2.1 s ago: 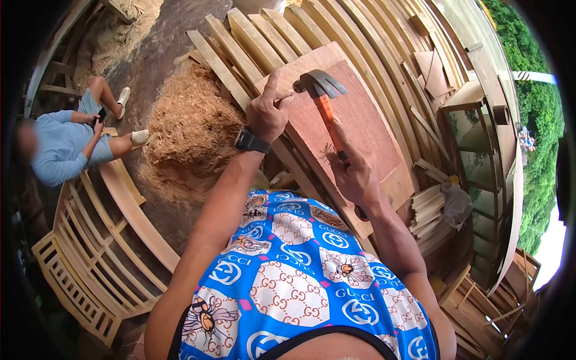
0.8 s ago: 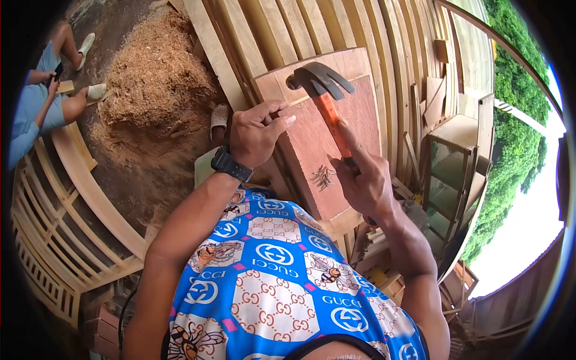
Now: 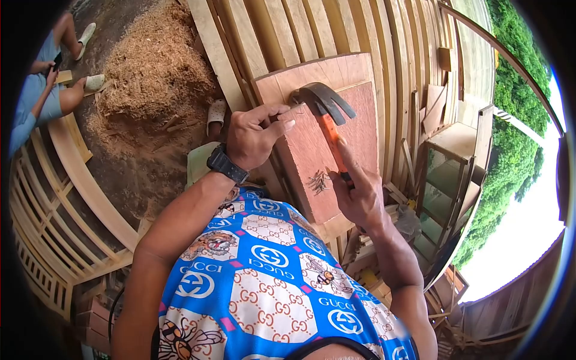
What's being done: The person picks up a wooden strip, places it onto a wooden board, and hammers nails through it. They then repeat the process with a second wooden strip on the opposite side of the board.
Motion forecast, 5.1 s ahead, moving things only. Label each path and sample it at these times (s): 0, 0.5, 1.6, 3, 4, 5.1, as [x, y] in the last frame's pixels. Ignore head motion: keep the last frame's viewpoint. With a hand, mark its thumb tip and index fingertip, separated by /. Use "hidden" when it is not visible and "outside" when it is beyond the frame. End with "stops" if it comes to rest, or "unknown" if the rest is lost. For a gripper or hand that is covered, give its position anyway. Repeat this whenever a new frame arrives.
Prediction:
claw hammer with orange and black handle: [334, 139] [336, 140] [336, 146] [353, 178] [348, 176] [359, 155]
thin pale wooden strip: [301, 106] [303, 105] [296, 91] hidden hidden hidden
left hand: [288, 122]/[285, 110] [288, 124]/[284, 111] [285, 106]/[280, 94] [304, 129]/[312, 125] [306, 82]/[304, 76] [321, 70]/[317, 66]
right hand: [337, 176]/[340, 138] [338, 178]/[344, 142] [322, 178]/[339, 149] [338, 188]/[361, 169] [333, 187]/[358, 172] [340, 179]/[351, 153]

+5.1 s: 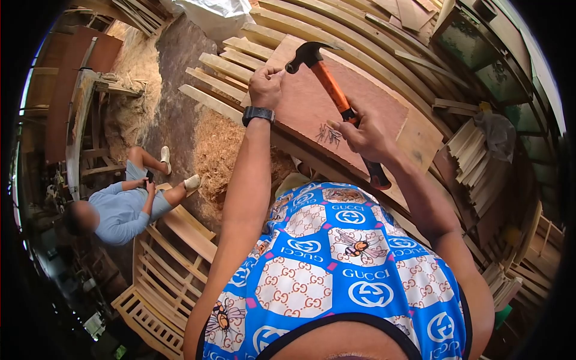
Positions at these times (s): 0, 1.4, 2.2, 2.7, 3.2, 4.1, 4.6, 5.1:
claw hammer with orange and black handle: [336, 95] [311, 78] [316, 93] [328, 90] [365, 121] [359, 150] [362, 140] [357, 143]
thin pale wooden strip: [397, 127] [397, 127] [397, 127] [397, 127] [397, 127] [397, 127] [397, 127] [316, 103]
left hand: [282, 71]/[281, 72] [280, 84]/[277, 81] [280, 86]/[278, 83] [290, 86]/[289, 85] [306, 126]/[307, 121] [274, 96]/[272, 95] [288, 122]/[290, 117] [286, 144]/[288, 141]
right hand: [332, 124]/[336, 100] [325, 110]/[317, 71] [325, 118]/[316, 85] [339, 120]/[334, 89] [367, 147]/[371, 115] [358, 175]/[365, 144] [360, 147]/[365, 130] [336, 75]/[323, 67]

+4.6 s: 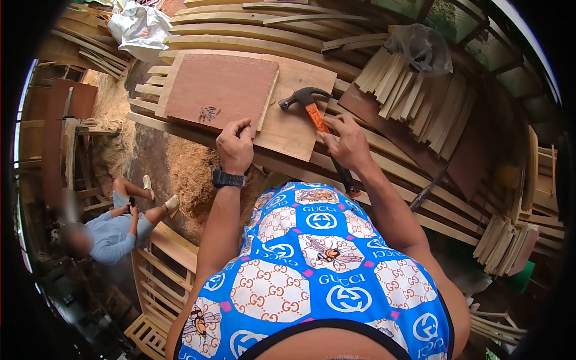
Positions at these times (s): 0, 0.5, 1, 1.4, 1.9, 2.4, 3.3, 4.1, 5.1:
claw hammer with orange and black handle: [321, 127] [317, 131] [317, 131] [317, 131] [317, 131] [317, 131] [324, 132] [273, 97] [276, 57]
left hand: [245, 126]/[246, 120] [248, 148]/[250, 144] [250, 147]/[243, 142] [252, 135]/[238, 128] [250, 135]/[241, 130] [252, 136]/[244, 132] [264, 129]/[248, 110] [264, 126]/[244, 108] [266, 122]/[248, 104]
right hand: [323, 134]/[325, 115] [286, 66]/[271, 62] [290, 69]/[270, 67] [275, 72]/[268, 67] [276, 73]/[268, 67] [278, 73]/[270, 66] [332, 141]/[323, 140] [249, 85]/[254, 87] [245, 61]/[264, 60]

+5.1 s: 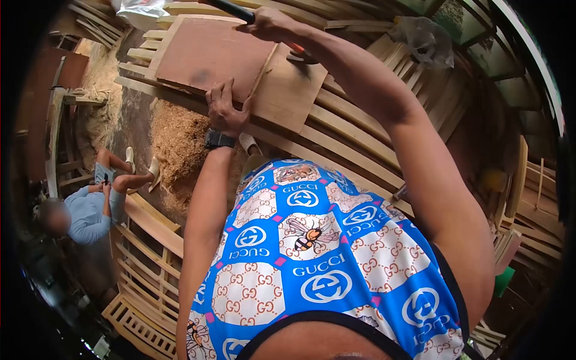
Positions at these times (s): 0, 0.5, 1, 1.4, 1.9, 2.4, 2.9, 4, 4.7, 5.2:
claw hammer with orange and black handle: [268, 29] [268, 16] [266, 15] [267, 14] [260, 15] [261, 27] [233, 65] stops
thin pale wooden strip: [263, 71] [265, 68] [263, 69] [264, 68] [262, 69] [260, 73] [253, 91] hidden hidden hidden
right hand: [235, 31]/[256, 33] [234, 14]/[253, 17] [232, 12]/[255, 18] [233, 9]/[251, 15] [231, 11]/[251, 18] [230, 24]/[253, 30] [204, 65]/[219, 66] [201, 71]/[221, 71] [198, 67]/[217, 68] [201, 73]/[219, 72]

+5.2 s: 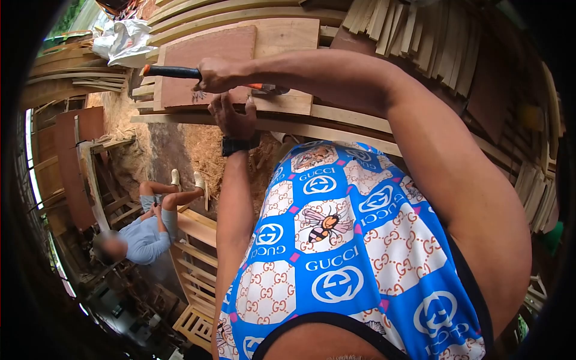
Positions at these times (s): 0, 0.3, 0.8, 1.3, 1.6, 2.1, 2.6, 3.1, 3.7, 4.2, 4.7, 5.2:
claw hammer with orange and black handle: [221, 77] [221, 78] [220, 80] [228, 40] [233, 12] [226, 15] [224, 15] [226, 17] [226, 16] [244, 16] [301, 22] [291, 86]
left hand: [247, 100]/[228, 88] [248, 101]/[230, 89] [247, 101]/[228, 88] [249, 94]/[224, 84] [247, 96]/[224, 86] [247, 99]/[224, 87] [247, 98]/[224, 86] [248, 97]/[223, 86] [247, 98]/[223, 86] [247, 104]/[226, 89] [217, 101]/[209, 96] [215, 60]/[208, 57]
right hand: [195, 93]/[213, 86] [192, 91]/[209, 84] [194, 94]/[211, 87] [201, 54]/[225, 49] [198, 22]/[225, 20] [195, 26]/[217, 22] [196, 27]/[220, 23] [195, 28]/[219, 25] [194, 27]/[220, 23] [207, 17]/[227, 17] [277, 20]/[290, 25] [323, 71]/[292, 57]

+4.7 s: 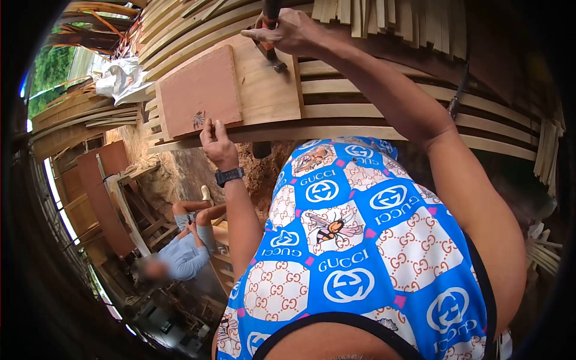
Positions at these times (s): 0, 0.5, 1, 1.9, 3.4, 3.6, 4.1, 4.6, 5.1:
claw hammer with orange and black handle: [269, 29] [276, 94] [293, 92] [273, 54] [234, 47] [266, 65] [258, 54] [300, 80] [292, 83]
left hand: [217, 122]/[209, 118] [206, 84]/[200, 82] [216, 69]/[215, 66] [228, 53]/[215, 49] [217, 67]/[201, 57] [219, 67]/[204, 57] [226, 57]/[209, 51] [208, 103]/[207, 101] [215, 104]/[212, 103]
right hand: [244, 35]/[260, 35] [301, 71]/[271, 65] [281, 92]/[274, 94] [259, 74]/[257, 53] [251, 77]/[221, 42] [276, 81]/[249, 53] [270, 70]/[247, 46] [312, 99]/[291, 70] [307, 101]/[281, 73]

